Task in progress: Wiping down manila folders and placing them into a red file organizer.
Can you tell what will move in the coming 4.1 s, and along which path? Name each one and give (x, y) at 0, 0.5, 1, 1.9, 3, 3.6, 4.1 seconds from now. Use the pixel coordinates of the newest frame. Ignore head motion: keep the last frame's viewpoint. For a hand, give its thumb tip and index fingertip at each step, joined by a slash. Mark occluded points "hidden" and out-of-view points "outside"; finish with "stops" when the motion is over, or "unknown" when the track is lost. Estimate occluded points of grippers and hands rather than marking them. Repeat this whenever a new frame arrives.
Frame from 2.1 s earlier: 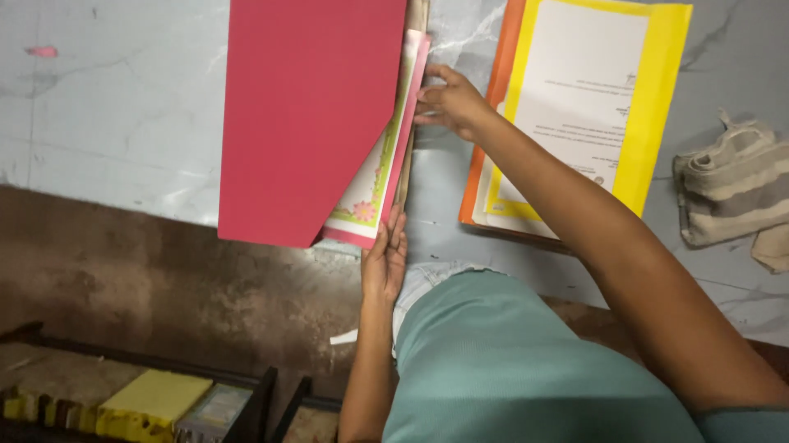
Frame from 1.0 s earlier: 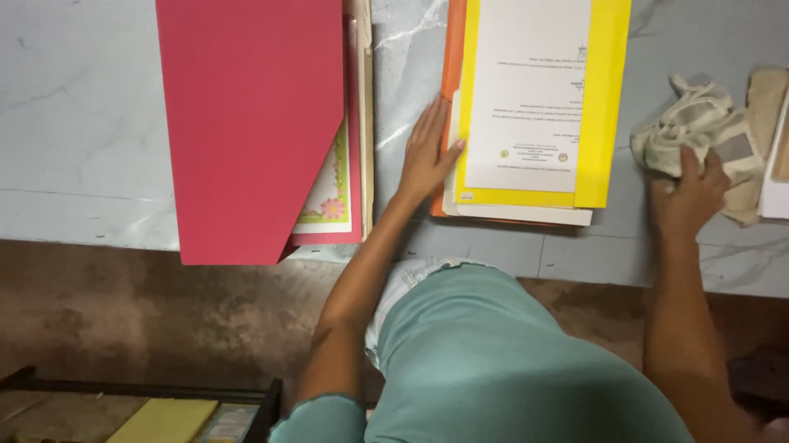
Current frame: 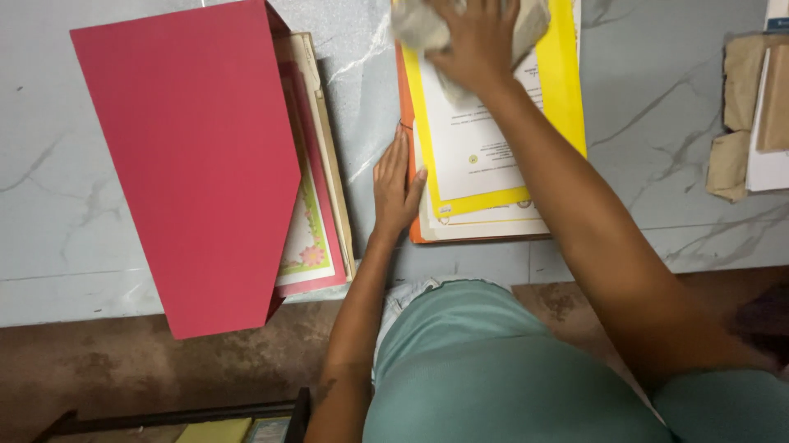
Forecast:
striped beige cloth: (469, 31) (492, 192) (539, 14) (441, 80) (434, 102) (447, 136) (512, 81)
left hand: (425, 171)/(404, 135) (426, 170)/(403, 132) (424, 174)/(399, 135) (417, 168)/(397, 134) (411, 168)/(398, 131) (409, 168)/(398, 128) (422, 176)/(401, 136)
right hand: (429, 56)/outside (461, 217)/(458, 174) (491, 4)/outside (429, 109)/(412, 56) (419, 132)/(405, 92) (419, 165)/(424, 121) (486, 103)/(495, 51)

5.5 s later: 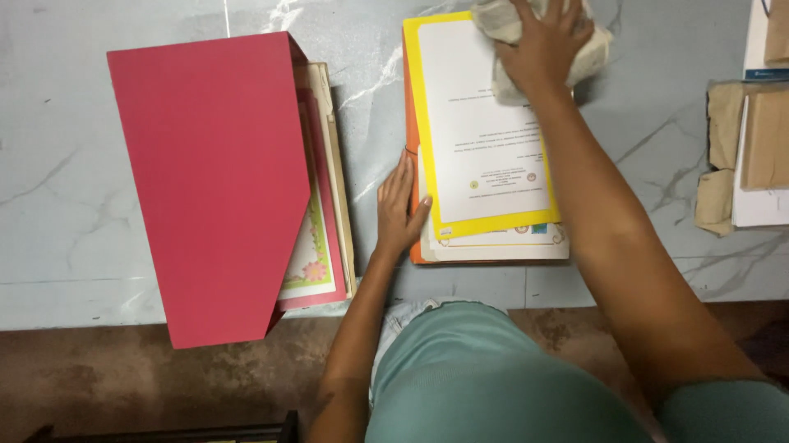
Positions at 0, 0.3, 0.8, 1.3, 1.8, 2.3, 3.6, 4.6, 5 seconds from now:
striped beige cloth: (540, 43) (481, 147) (618, 222) (611, 226) (611, 226) (624, 197) (525, 46) (465, 40) (463, 236)
yellow folder with clear cover: (488, 121) (488, 121) (488, 121) (502, 103) (534, 39) (496, 135) (487, 144) (492, 138) (486, 134)
left hand: (432, 198)/(412, 159) (422, 191)/(413, 156) (428, 187)/(413, 152) (429, 186)/(412, 151) (427, 183)/(404, 145) (410, 203)/(413, 162) (413, 192)/(402, 158) (417, 197)/(399, 161) (377, 173)/(402, 153)
right hand: (497, 51)/(512, 3) (442, 187)/(439, 141) (617, 196)/(657, 141) (581, 12)/(583, 4) (626, 1)/outside (608, 195)/(638, 157) (490, 72)/(501, 25) (434, 71)/(438, 13) (443, 269)/(437, 228)

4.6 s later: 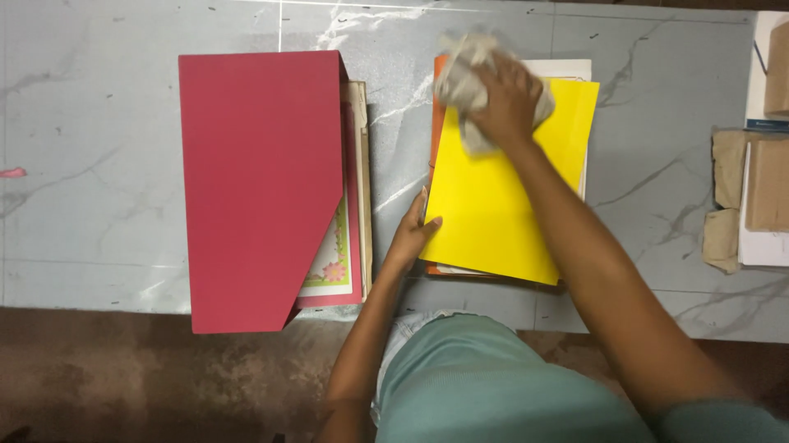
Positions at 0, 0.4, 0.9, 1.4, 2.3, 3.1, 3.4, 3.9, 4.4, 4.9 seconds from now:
striped beige cloth: (489, 91) (479, 262) (463, 257) (552, 150) (534, 249) (584, 243) (611, 241) stops
yellow folder with clear cover: (508, 176) (505, 169) (505, 172) (501, 177) (501, 177) (612, 178) (517, 197) (459, 207) (354, 202) (346, 230)
left hand: (437, 221)/(422, 189) (406, 193)/(427, 181) (424, 211)/(419, 190) (435, 227)/(425, 194) (432, 228)/(423, 194) (558, 298)/(602, 257) (550, 300)/(540, 270) (389, 283)/(371, 248) (361, 278)/(317, 265) (314, 267)/(311, 278)
right hand: (460, 115)/(469, 68) (458, 291)/(454, 252) (443, 284)/(437, 253) (520, 165)/(539, 127) (515, 258)/(513, 222) (625, 263)/(639, 214) (568, 246)/(579, 222) (512, 226)/(530, 186) (380, 199)/(382, 160) (353, 211)/(357, 179)

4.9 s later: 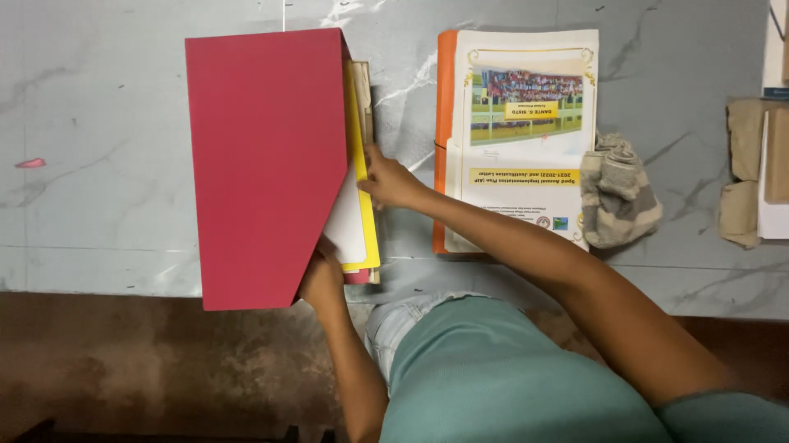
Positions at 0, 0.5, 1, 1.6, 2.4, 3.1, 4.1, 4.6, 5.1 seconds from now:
striped beige cloth: (619, 192) (619, 192) (630, 180) (505, 170) (513, 186) (522, 199) (522, 199) (522, 199) (526, 74)
left hand: (320, 242)/(317, 253) (317, 244)/(312, 245) (482, 241)/(448, 175) (479, 246)/(457, 178) (482, 252)/(460, 177) (484, 250)/(464, 177) (485, 248)/(463, 182) (483, 243)/(453, 171) (488, 244)/(456, 175)
right hand: (356, 183)/(359, 150) (339, 187)/(360, 125) (596, 185)/(663, 149) (469, 192)/(482, 147) (469, 211)/(480, 162) (589, 297)/(566, 284) (533, 276)/(513, 283) (544, 296)/(544, 278) (484, 77)/(509, 36)

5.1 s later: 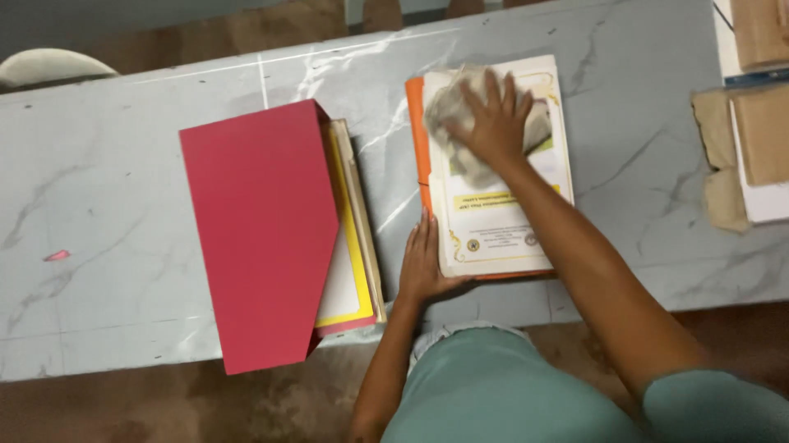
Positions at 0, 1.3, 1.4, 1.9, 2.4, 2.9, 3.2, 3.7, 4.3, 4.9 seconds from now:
striped beige cloth: (483, 121) (544, 93) (539, 101) (577, 154) (538, 151) (510, 229) (461, 116) (482, 251) (444, 121) (484, 240)
white folder with photo cover: (498, 170) (498, 170) (498, 170) (515, 198) (489, 172) stops
left hand: (474, 285)/(432, 224) (474, 284)/(433, 223) (473, 282)/(432, 222) (469, 299)/(449, 238) (470, 289)/(448, 235) (473, 290)/(449, 236) (471, 290)/(448, 235) (466, 294)/(442, 235) (470, 294)/(439, 236) (468, 287)/(448, 251)
right hand: (444, 130)/(462, 91) (510, 89)/(543, 52) (511, 105)/(545, 64) (571, 161)/(596, 130) (529, 168)/(543, 130) (497, 259)/(493, 215) (445, 131)/(452, 92) (464, 281)/(464, 239) (426, 134)/(430, 96) (471, 257)/(471, 214)

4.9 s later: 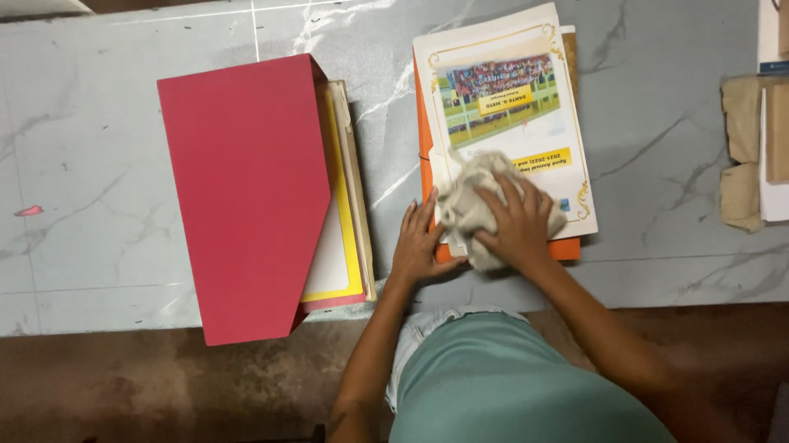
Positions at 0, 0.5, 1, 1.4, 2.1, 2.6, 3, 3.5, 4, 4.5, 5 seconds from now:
striped beige cloth: (494, 208) (515, 28) (591, 224) (673, 221) (673, 221) (673, 221) (673, 221) (515, 220) (487, 50) (514, 236) (544, 35)
white folder with photo cover: (504, 130) (504, 130) (504, 130) (504, 130) (510, 136) (550, 80) (522, 150) (515, 136) (503, 140) (513, 133) (507, 141)
left hand: (467, 256)/(450, 218) (468, 255)/(459, 206) (472, 260)/(463, 209) (472, 260)/(463, 209) (471, 262)/(462, 209) (435, 230)/(432, 187) (446, 203)/(444, 167) (454, 220)/(438, 172) (448, 217)/(432, 176) (449, 215)/(431, 169) (452, 220)/(437, 166)
right hand: (472, 225)/(477, 179) (489, 50)/(507, 7) (580, 226)/(613, 185) (595, 153)/(625, 120) (563, 119)/(580, 109) (648, 72)/(688, 92) (631, 181)/(674, 119) (515, 228)/(520, 191) (467, 59)/(473, 18) (495, 259)/(493, 222) (520, 53)/(531, 5)

